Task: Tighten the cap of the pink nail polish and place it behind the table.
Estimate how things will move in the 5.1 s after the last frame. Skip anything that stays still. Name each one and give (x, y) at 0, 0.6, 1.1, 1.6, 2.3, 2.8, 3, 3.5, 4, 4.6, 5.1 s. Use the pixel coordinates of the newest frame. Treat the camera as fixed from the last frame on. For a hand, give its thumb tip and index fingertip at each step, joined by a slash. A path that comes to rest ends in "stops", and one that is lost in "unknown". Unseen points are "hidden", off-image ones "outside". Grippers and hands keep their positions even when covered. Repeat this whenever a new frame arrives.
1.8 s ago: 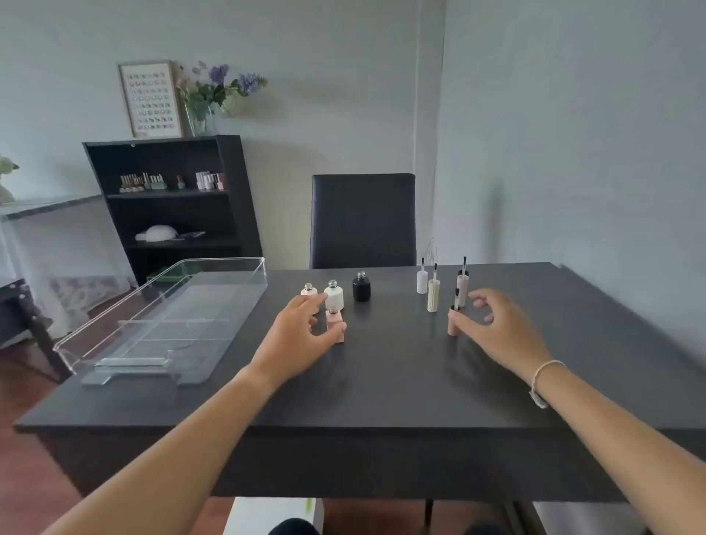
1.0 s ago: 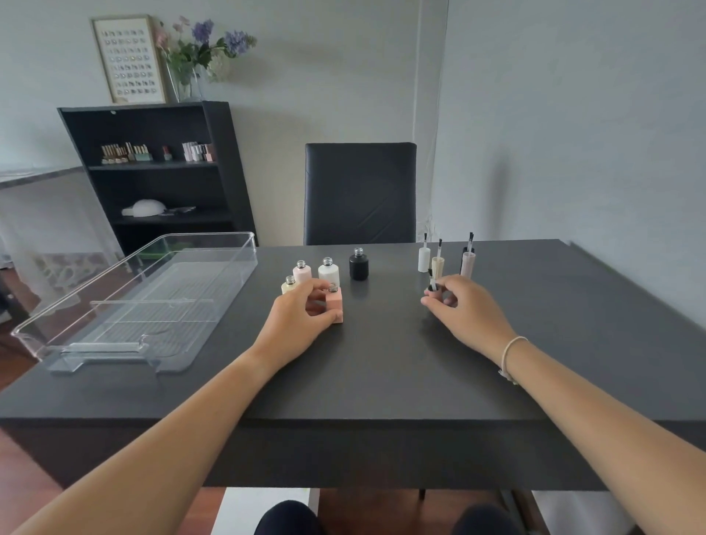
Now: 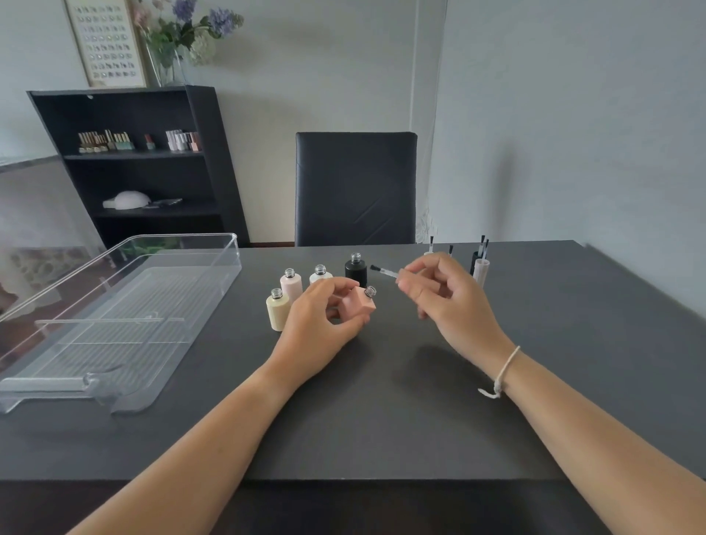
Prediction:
pink square nail polish bottle: (355, 304) (357, 305) (361, 309) (364, 312) (364, 313) (363, 318) stops
pink brush cap: (419, 283) (422, 285) (419, 289) (402, 300) (403, 306) (403, 309) (401, 310) stops
left hand: (365, 316)/(360, 286) (368, 318)/(365, 286) (371, 320)/(369, 286) (373, 326)/(377, 291) (374, 328)/(379, 293) (373, 331)/(378, 297) stops
right hand: (400, 278)/(406, 278) (403, 282)/(407, 287) (400, 288)/(401, 292) (397, 294)/(401, 298) (391, 297)/(397, 304) (395, 304)/(395, 310) (399, 299)/(401, 316) (396, 295)/(408, 316) (399, 303)/(409, 314) stops

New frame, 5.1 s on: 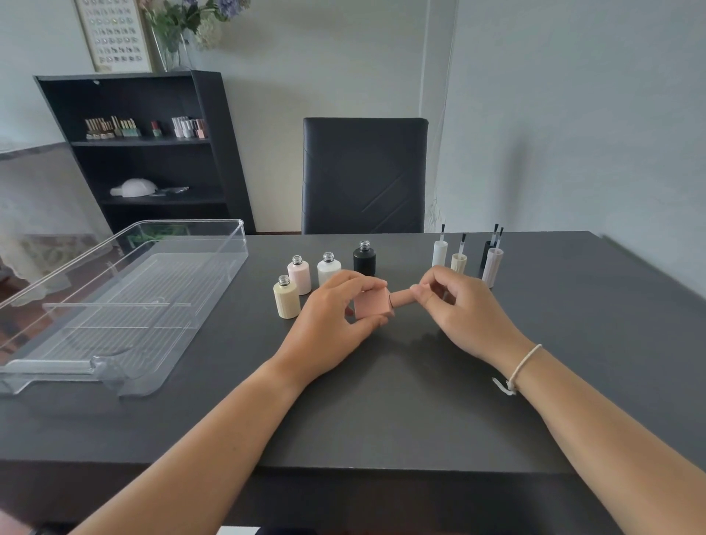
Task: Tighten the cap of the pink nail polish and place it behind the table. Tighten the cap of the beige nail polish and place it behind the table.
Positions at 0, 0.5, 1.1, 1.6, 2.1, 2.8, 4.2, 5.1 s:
pink square nail polish bottle: (372, 303) (374, 303) (406, 226) (398, 236) stops
pink brush cap: (409, 296) (409, 291) (415, 197) (401, 214) (398, 219) (400, 213) stops
beige nail polish bottle: (287, 300) (287, 300) (287, 300) (287, 300) (287, 300) (287, 300) hidden (301, 290)
beige brush cap: (458, 263) (458, 263) (458, 263) (458, 263) (458, 263) (458, 263) (425, 275) (414, 281)
left hand: (384, 318)/(389, 284) (389, 318)/(390, 280) (380, 330)/(378, 307) (383, 327)/(380, 308) (381, 327)/(380, 310) (379, 326)/(379, 310) (338, 284)/(339, 292) (308, 296)/(303, 273)
right hand: (413, 285)/(421, 301) (414, 279)/(418, 296) (415, 179)/(413, 190) (399, 198)/(399, 206) (395, 206)/(398, 213) (394, 181)/(393, 179) (416, 268)/(423, 272) (405, 276)/(411, 278)

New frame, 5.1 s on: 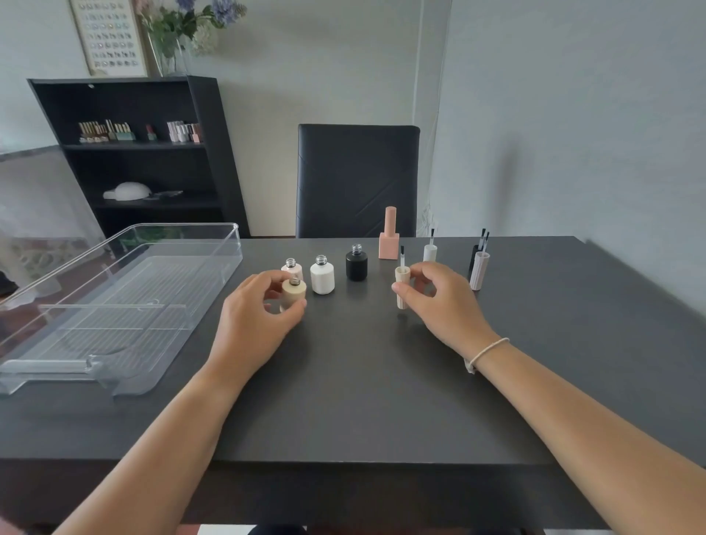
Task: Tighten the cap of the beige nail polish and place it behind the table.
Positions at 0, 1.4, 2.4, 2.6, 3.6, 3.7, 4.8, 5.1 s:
beige nail polish bottle: (293, 293) (322, 303) (333, 315) stops
beige brush cap: (403, 286) (402, 289) (381, 306) (379, 307) stops
left hand: (300, 300)/(296, 277) (333, 317)/(334, 290) (339, 328)/(350, 300) stops
right hand: (395, 280)/(400, 282) (388, 291)/(380, 288) (371, 311)/(372, 306) (374, 298)/(376, 310) (371, 302)/(380, 306) stops

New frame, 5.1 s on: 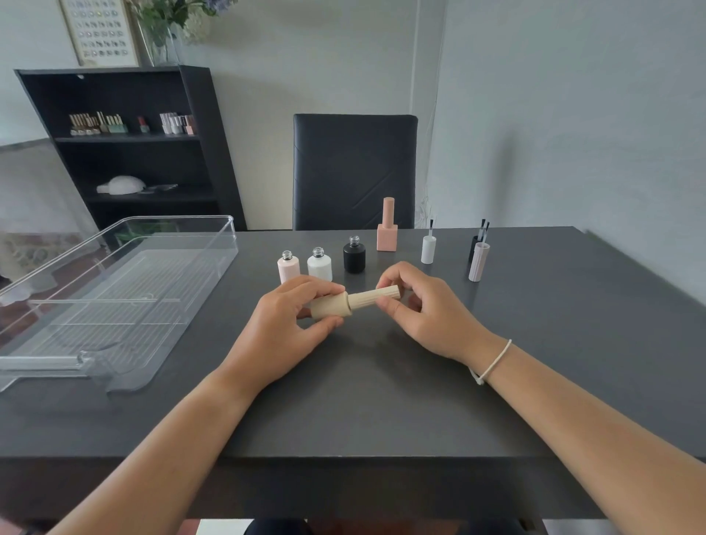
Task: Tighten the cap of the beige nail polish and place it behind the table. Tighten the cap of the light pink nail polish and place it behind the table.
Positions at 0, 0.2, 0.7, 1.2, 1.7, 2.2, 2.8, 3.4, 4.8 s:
beige nail polish bottle: (329, 306) (329, 306) (343, 304) (361, 238) (357, 225) (362, 236) stops
beige brush cap: (374, 296) (374, 297) (381, 287) (390, 213) (359, 197) (362, 210) stops
light pink nail polish bottle: (288, 268) (288, 268) (288, 268) (288, 268) (284, 271) (282, 270) (276, 264) (310, 279) (314, 289)
light pink brush cap: (479, 261) (479, 261) (479, 261) (479, 261) (479, 261) (479, 261) (479, 261) (479, 261) (391, 281)
left hand: (338, 319)/(349, 289) (337, 319)/(349, 290) (332, 299)/(334, 274) (299, 271)/(287, 241) (289, 269)/(287, 251) (293, 272)/(290, 254) (288, 264)/(285, 246) (325, 287)/(322, 259) (329, 299)/(331, 274)
right hand: (375, 297)/(380, 297) (378, 291)/(383, 299) (386, 277)/(388, 289) (399, 197)/(399, 208) (358, 182)/(358, 185) (363, 194)/(359, 193) (363, 192)/(361, 184) (498, 227)/(496, 220) (382, 285)/(371, 266)

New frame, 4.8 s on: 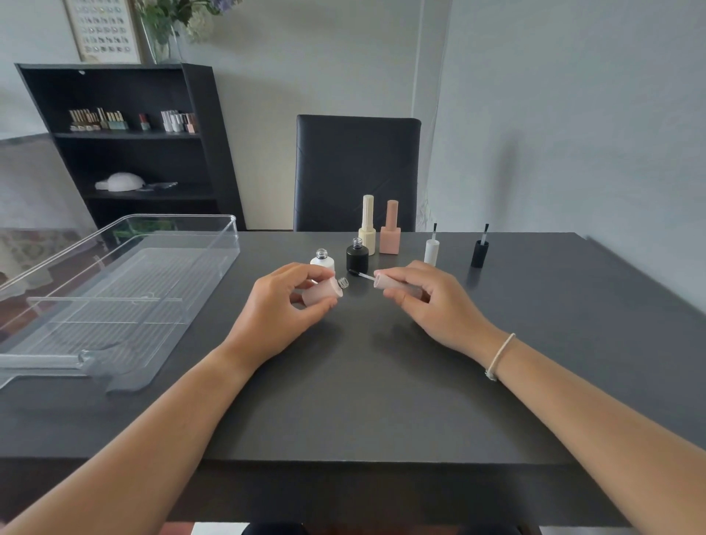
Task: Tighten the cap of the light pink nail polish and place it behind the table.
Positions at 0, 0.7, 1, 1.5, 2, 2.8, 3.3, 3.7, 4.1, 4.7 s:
light pink nail polish bottle: (321, 292) (325, 295) (324, 294) (331, 298) (333, 301) (339, 304) stops
light pink brush cap: (398, 286) (401, 289) (403, 290) (398, 292) (381, 294) (384, 296) (380, 302) (383, 299) stops
left hand: (332, 302)/(335, 277) (333, 305)/(342, 279) (334, 303)/(342, 276) (338, 308)/(349, 283) (342, 312)/(350, 288) (346, 315)/(355, 293) stops
right hand: (386, 289)/(375, 270) (387, 292)/(373, 274) (389, 291)/(376, 275) (387, 296)/(370, 278) (376, 298)/(373, 289) (375, 300)/(381, 295) (377, 288)/(393, 309) (374, 300)/(385, 304) (377, 298)/(390, 309) (380, 295)/(389, 304)

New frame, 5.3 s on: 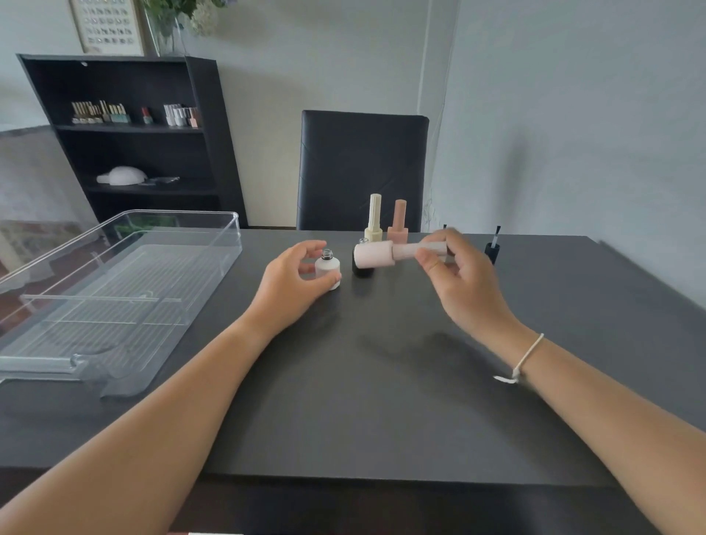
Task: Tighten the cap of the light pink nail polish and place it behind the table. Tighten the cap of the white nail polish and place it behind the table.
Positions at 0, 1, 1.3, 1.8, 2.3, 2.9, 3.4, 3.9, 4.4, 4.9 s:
light pink nail polish bottle: (374, 255) (352, 239) stops
light pink brush cap: (420, 250) (357, 211) stops
white brush cap: (440, 257) (440, 257) (440, 257) (440, 257) (440, 257) (437, 255) (393, 259) stops
left hand: (337, 271)/(326, 242) (332, 272)/(328, 249) (334, 271)/(331, 248) (333, 269)/(331, 246) (336, 271)/(335, 250) (338, 272)/(337, 250) (338, 274)/(339, 252) (342, 287)/(348, 263) stops
right hand: (417, 250)/(420, 258) (356, 204)/(351, 195) (359, 199)/(356, 197) (384, 184)/(374, 179) (430, 237)/(449, 205) (429, 251)/(435, 244) (384, 252)/(373, 251) (384, 250)/(388, 259) stops

